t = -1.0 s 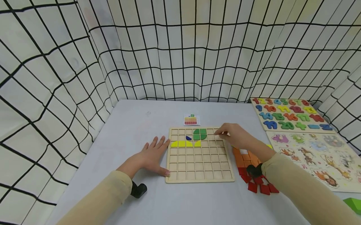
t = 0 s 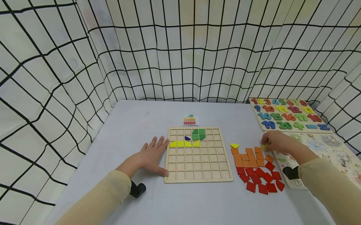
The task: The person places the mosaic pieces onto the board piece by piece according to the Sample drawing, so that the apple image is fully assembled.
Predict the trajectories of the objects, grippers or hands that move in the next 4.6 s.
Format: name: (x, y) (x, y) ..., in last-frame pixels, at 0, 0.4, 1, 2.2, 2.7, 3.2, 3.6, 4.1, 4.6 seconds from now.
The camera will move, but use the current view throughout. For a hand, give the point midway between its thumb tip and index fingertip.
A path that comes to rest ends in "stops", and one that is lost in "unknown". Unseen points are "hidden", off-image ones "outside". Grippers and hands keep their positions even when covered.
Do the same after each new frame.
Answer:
yellow square tile: (265, 148) (251, 139) (205, 142) stops
yellow quarter-circle tile: (235, 146) (235, 146) (235, 146) (235, 146) (235, 146) (235, 144) (225, 137) (212, 142) (211, 144)
right hand: (255, 148) (241, 139) (199, 141) (201, 139) (226, 143) (226, 145) (219, 138) (205, 141) (204, 142)

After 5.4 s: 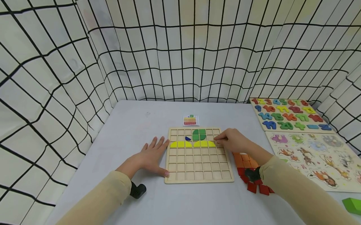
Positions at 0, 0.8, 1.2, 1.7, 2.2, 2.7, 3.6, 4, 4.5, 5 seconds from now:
orange square tile: hidden (235, 151) (234, 149) (213, 149) stops
orange square tile: (259, 150) (259, 150) (259, 150) (259, 150) (259, 150) (259, 150) (259, 150) (259, 150) (259, 150) (232, 148)
right hand: (209, 141) (226, 150) (225, 146) (206, 147) (204, 148) (208, 145) (220, 141) (246, 148) (249, 151) (225, 148)

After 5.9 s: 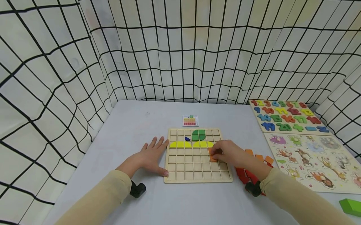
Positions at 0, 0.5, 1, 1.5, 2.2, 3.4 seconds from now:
orange square tile: (269, 160) (268, 159) (268, 159) (267, 158) (225, 146) (204, 151)
right hand: (204, 157) (225, 148) (257, 157) (257, 158) (217, 146) (196, 151)

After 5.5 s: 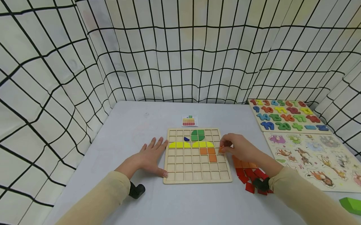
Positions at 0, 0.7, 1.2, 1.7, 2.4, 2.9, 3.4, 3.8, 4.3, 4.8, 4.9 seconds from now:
orange square tile: (222, 150) (204, 158) stops
orange square tile: (258, 157) (258, 157) (258, 157) (258, 157) (258, 157) (258, 156) (232, 148) (201, 151) (195, 152) stops
right hand: (215, 149) (196, 156) (196, 157) (218, 149) (248, 158) (249, 156) (224, 148) (193, 148) (187, 149) stops

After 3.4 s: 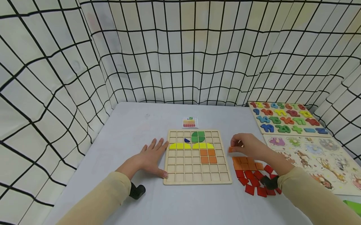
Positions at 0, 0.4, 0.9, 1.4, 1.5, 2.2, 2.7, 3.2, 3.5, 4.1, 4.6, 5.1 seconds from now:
orange square tile: (232, 149) (202, 152) (196, 153) stops
orange square tile: (250, 160) (250, 160) (250, 160) (250, 160) (250, 160) (250, 160) (250, 160) (251, 159) (250, 157) (230, 153) (198, 159) (196, 160)
right hand: (224, 149) (194, 149) (188, 150) (189, 152) (189, 152) (220, 149) (240, 158) (241, 159) (241, 159) (223, 152) (190, 157) (188, 157)

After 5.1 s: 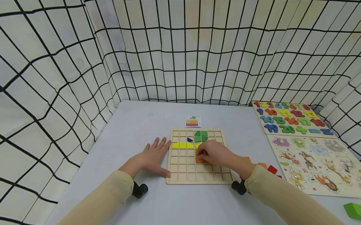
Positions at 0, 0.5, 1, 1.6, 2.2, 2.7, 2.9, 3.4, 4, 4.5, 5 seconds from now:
orange square tile: (262, 165) (262, 165) (263, 166) (263, 166) (258, 156) (217, 147) (201, 149) (191, 153) stops
right hand: (191, 157) (191, 158) (217, 153) (253, 165) (248, 157) (210, 146) (193, 148) (183, 150) (183, 151) (211, 147) (242, 158)

